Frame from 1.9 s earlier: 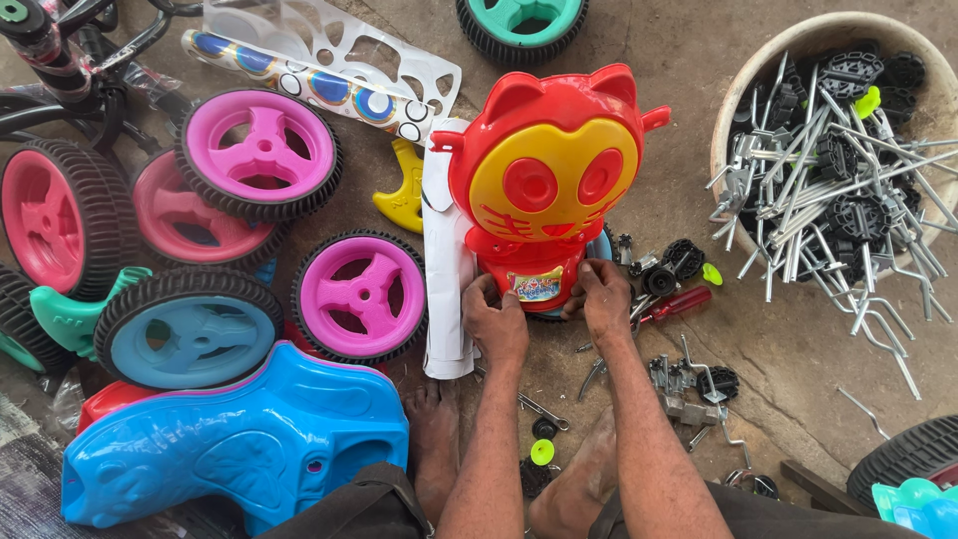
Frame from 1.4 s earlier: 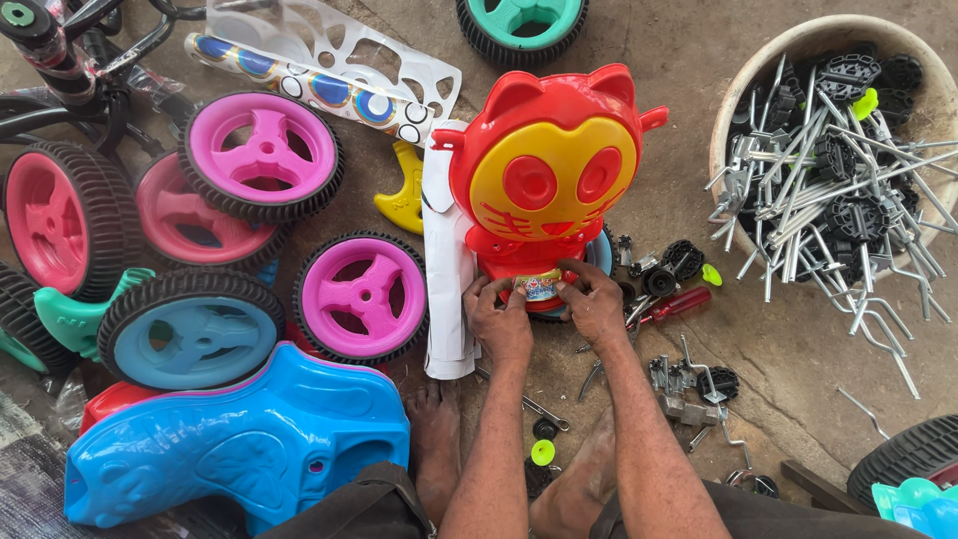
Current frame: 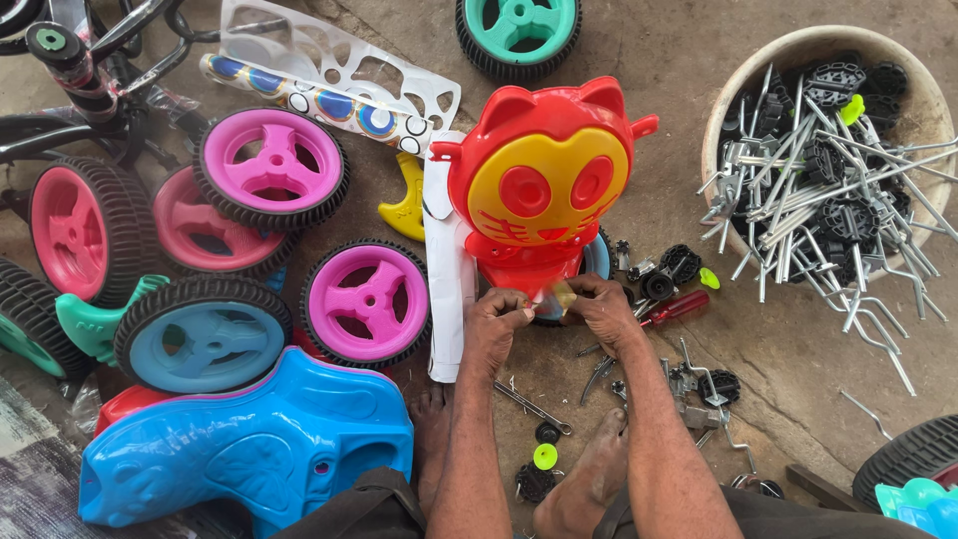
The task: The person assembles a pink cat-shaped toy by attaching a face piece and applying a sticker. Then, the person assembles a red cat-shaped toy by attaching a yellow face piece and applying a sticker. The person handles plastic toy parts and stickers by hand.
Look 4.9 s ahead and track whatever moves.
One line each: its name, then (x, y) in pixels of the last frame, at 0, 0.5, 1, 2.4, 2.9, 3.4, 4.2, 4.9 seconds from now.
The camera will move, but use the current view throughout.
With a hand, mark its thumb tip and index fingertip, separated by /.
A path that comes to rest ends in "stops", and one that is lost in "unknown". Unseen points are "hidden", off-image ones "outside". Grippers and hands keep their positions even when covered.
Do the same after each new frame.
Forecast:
small colorful label sticker: (551, 298) (538, 302) (550, 306) (531, 291) (537, 291) stops
left hand: (549, 296)/(544, 288) (546, 278)/(539, 276) (552, 278)/(533, 289) (523, 268)/(513, 272) (526, 267)/(515, 269) (528, 266)/(517, 269) (526, 269)/(518, 274) (518, 269)/(507, 267)
right hand: (551, 294)/(552, 281) (543, 325)/(556, 277) (538, 311)/(562, 274) (536, 293)/(557, 295) (554, 283)/(555, 290) (556, 282)/(563, 288) (555, 284)/(564, 290) (562, 285)/(573, 288)

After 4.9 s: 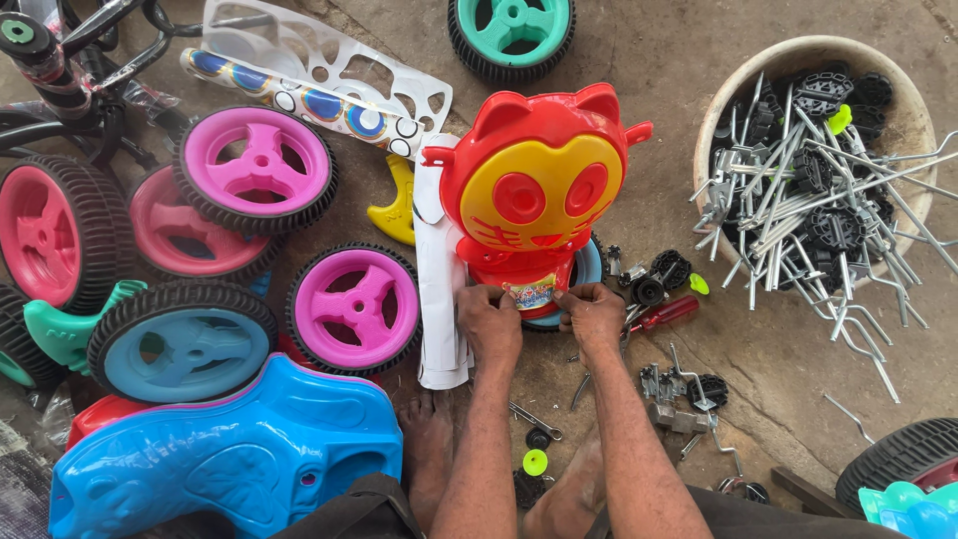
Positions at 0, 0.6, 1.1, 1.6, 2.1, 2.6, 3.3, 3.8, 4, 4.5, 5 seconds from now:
red cat-shaped toy with yellow face: (533, 199) (532, 201) (531, 199) (532, 201) (534, 181) (673, 141) outside outside (871, 357) (945, 357) (731, 227)
small colorful label sticker: (531, 293) (530, 293) (530, 292) (528, 289) (527, 282) (615, 298) (663, 350) (703, 392) (696, 398) (679, 411) (637, 371)
left hand: (512, 276)/(500, 274) (545, 276)/(459, 251) (561, 285)/(459, 247) (523, 281)/(458, 251) (534, 264)/(490, 251) (623, 297)/(592, 242) (807, 474)/(766, 363) (657, 331)/(660, 299) (699, 402)/(663, 331) (684, 399)/(660, 335) (624, 342)/(604, 290)
right hand: (554, 291)/(565, 293) (553, 289)/(565, 294) (555, 284)/(565, 290) (548, 287)/(564, 294) (544, 277)/(560, 260) (627, 302)/(666, 253) (830, 455)/(826, 415) (741, 408)/(752, 353) (719, 420)/(730, 369) (719, 406)/(753, 355) (721, 378)/(732, 328)

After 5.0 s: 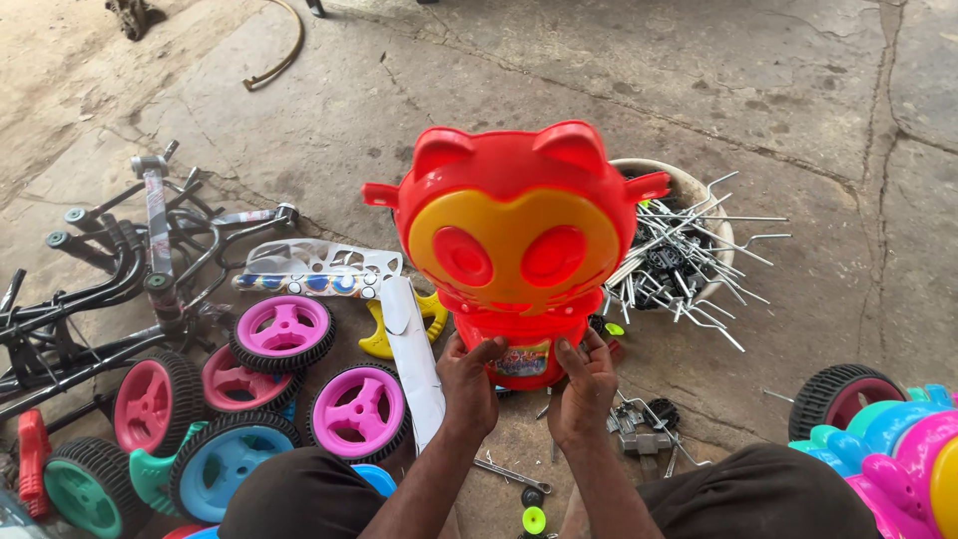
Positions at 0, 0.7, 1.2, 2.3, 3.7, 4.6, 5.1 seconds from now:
red cat-shaped toy with yellow face: (518, 255) (563, 229) (611, 260) (538, 251) (535, 266) (495, 265) (504, 277)
small colorful label sticker: (522, 359) (533, 355) (548, 366) (535, 368) (535, 377) (519, 366) (520, 370)
left hand: (499, 338)/(487, 317) (513, 348)/(498, 318) (530, 359)/(514, 325) (494, 339)/(488, 322) (496, 348)/(487, 329) (505, 370)/(470, 328) (509, 385)/(463, 336)
right hand: (563, 342)/(579, 321) (569, 336)/(567, 325) (580, 344)/(573, 330) (569, 349)/(565, 327) (549, 353)/(565, 325) (530, 374)/(546, 328) (523, 386)/(546, 339)

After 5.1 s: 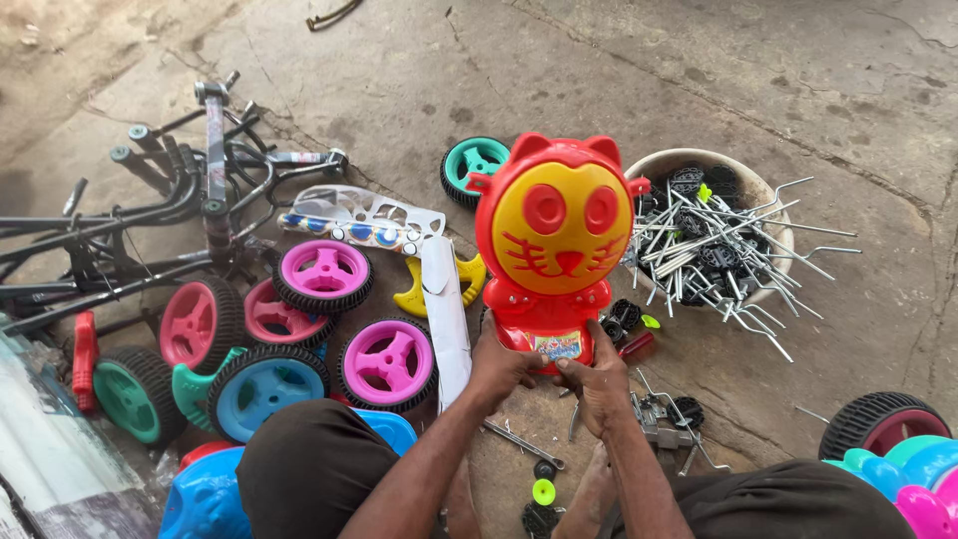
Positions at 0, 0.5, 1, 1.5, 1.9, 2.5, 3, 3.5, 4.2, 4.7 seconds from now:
red cat-shaped toy with yellow face: (552, 252) (569, 287) (574, 289) (544, 289) (493, 313) (504, 339) stops
small colorful label sticker: (557, 346) (548, 360) (560, 362) (528, 367) (514, 384) (531, 391) (531, 391) (531, 391) hidden hidden
sheet of eye stickers: (364, 219) (364, 219) (364, 219) (364, 219) (364, 219) (364, 219) (365, 213) (403, 183) (550, 338) (599, 305)
left hand: (546, 358)/(504, 304) (500, 370)/(471, 322) (506, 340)/(487, 315) (498, 357)/(489, 345) (493, 348)/(481, 333) (420, 245)/(410, 234) (401, 227)/(401, 221) (437, 170)/(421, 166) (494, 276)/(506, 265) (543, 309)/(549, 280)
right hand: (559, 362)/(586, 320) (559, 374)/(585, 348) (599, 355)/(619, 361) (555, 361)/(553, 340) (543, 368)/(540, 347) (566, 343)/(574, 336) (548, 360)/(550, 352) (590, 303)/(591, 293) (607, 315)/(601, 305) (686, 282)/(688, 283)

